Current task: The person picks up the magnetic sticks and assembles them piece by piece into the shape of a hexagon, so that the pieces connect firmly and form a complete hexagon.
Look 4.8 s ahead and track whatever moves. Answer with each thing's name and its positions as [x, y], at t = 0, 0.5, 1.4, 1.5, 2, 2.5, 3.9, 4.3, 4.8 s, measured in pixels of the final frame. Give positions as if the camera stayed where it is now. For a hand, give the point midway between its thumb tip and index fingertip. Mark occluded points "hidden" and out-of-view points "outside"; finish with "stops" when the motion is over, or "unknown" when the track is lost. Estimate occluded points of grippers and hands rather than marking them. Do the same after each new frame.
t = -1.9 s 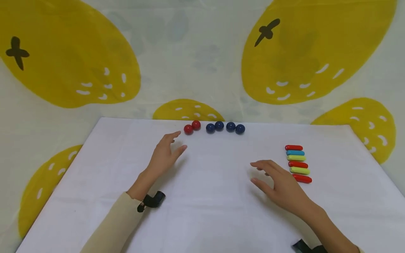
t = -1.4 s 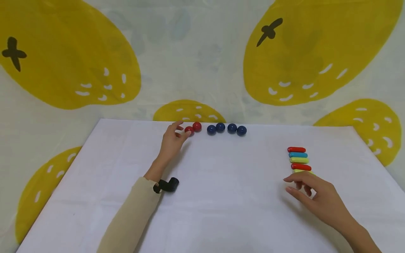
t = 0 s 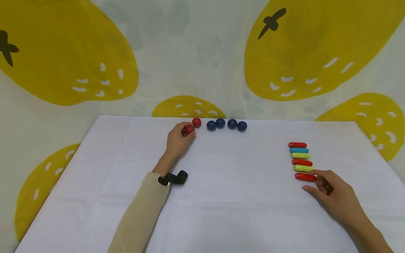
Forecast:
red magnetic ball: [189, 129] [189, 129] [210, 154] [214, 165] [218, 188] [217, 187] [213, 186] [209, 188] [204, 186]
red magnetic stick: [306, 177] [307, 183] [273, 181] [268, 180] [244, 187] [236, 188] [231, 187] [227, 190] [222, 187]
left hand: [197, 129] [197, 128] [218, 153] [223, 165] [228, 189] [224, 188] [224, 186] [226, 192] [224, 188]
right hand: [312, 184] [311, 185] [276, 183] [270, 183] [246, 188] [238, 189] [238, 189] [235, 192] [241, 173]

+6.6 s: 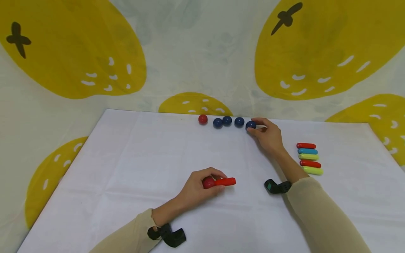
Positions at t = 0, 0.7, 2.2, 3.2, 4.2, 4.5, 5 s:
red magnetic ball: [208, 183] [205, 179] [205, 184] [206, 198] stops
red magnetic stick: [225, 182] [221, 175] [219, 179] [213, 184] [209, 185] stops
dark blue magnetic ball: [251, 126] [247, 143] [233, 170] [221, 168] [215, 165] stops
left hand: [230, 184] [226, 176] [227, 178] [224, 171] [218, 166] stops
right hand: [255, 124] [252, 142] [239, 172] [239, 172] [307, 165] [317, 166] [326, 169]

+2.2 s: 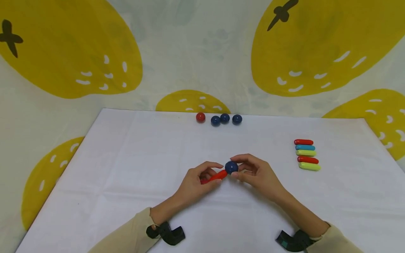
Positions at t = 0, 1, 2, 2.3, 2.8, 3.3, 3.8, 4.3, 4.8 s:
red magnetic ball: [204, 182] [205, 195] stops
red magnetic stick: [218, 176] [212, 182] [208, 182] stops
dark blue magnetic ball: [231, 167] [219, 165] [213, 163] stops
yellow-green magnetic stick: [309, 166] [309, 166] [309, 166] [309, 166] [309, 166] [310, 169] [302, 166] [276, 168] [253, 166]
left hand: [225, 175] [222, 169] [216, 164] stops
right hand: [237, 169] [238, 169] [305, 161] [315, 162] [323, 165] [319, 169] [309, 169] [283, 171] [258, 168]

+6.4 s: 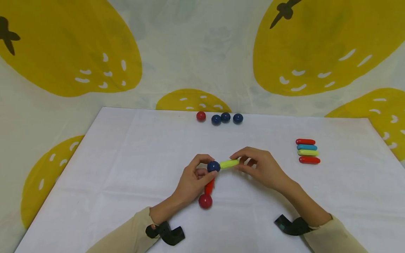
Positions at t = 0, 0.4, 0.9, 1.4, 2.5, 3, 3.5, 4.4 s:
red magnetic ball: [205, 202] [217, 219] [209, 217] [208, 217] [208, 215] [208, 215] [207, 215] [210, 224]
red magnetic stick: [209, 186] [214, 199] [208, 198] [208, 198] [207, 196] [207, 196] [206, 197] [207, 203]
dark blue magnetic ball: [213, 167] [209, 179] [205, 178] [205, 178] [204, 175] [204, 176] [203, 176] [204, 181]
yellow-green magnetic stick: [229, 164] [223, 170] [218, 170] [219, 170] [218, 167] [218, 167] [217, 168] [218, 174]
dark blue magnetic ball: [238, 119] [238, 119] [238, 119] [238, 119] [242, 119] [240, 140] [236, 157] [230, 165]
right hand: [237, 165] [232, 168] [230, 164] [243, 122] [245, 117] [245, 139] [241, 157] [236, 166]

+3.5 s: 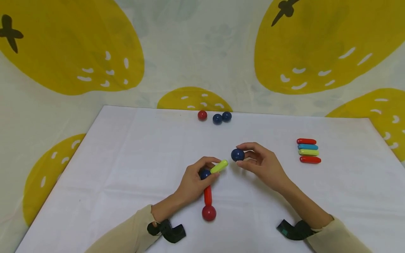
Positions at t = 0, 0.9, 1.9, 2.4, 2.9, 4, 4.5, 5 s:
red magnetic ball: [209, 213] [211, 222] [211, 228] stops
red magnetic stick: [208, 195] [209, 201] [206, 209] stops
dark blue magnetic ball: [205, 174] [206, 180] [204, 194] [204, 194] [203, 194] hidden hidden hidden
yellow-green magnetic stick: [219, 167] [219, 172] [213, 175] stops
dark blue magnetic ball: [237, 155] [232, 163] [222, 166] stops
red magnetic stick: [311, 160] [311, 160] [311, 160] [311, 160] [311, 160] [310, 159] [289, 162] [260, 164]
right hand: [243, 156] [237, 165] [277, 159] [315, 160] [321, 162] [315, 161] [294, 166] [265, 167]

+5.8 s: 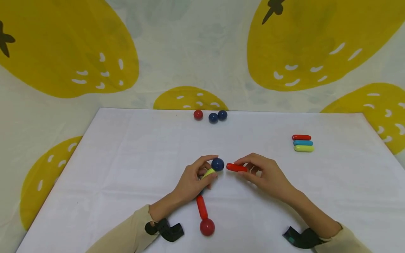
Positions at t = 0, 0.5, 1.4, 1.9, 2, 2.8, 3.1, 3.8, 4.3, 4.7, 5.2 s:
red magnetic ball: [207, 227] [207, 226] [228, 237] [229, 233] stops
red magnetic stick: [202, 207] [201, 206] [213, 223] stops
yellow-green magnetic stick: [208, 173] [207, 172] [201, 195] stops
dark blue magnetic ball: [218, 164] [217, 163] [204, 173] [201, 172] stops
red magnetic stick: [237, 168] [233, 168] [220, 170] [216, 168] stops
dark blue magnetic ball: [222, 115] [222, 115] [222, 115] [222, 115] [222, 115] [222, 115] [222, 115] [223, 116] [227, 117] [231, 134] [230, 157]
right hand: [242, 171] [239, 172] [236, 172] [240, 165] [241, 160] [232, 118] [226, 115] [226, 116] [231, 117] [237, 135] [238, 158]

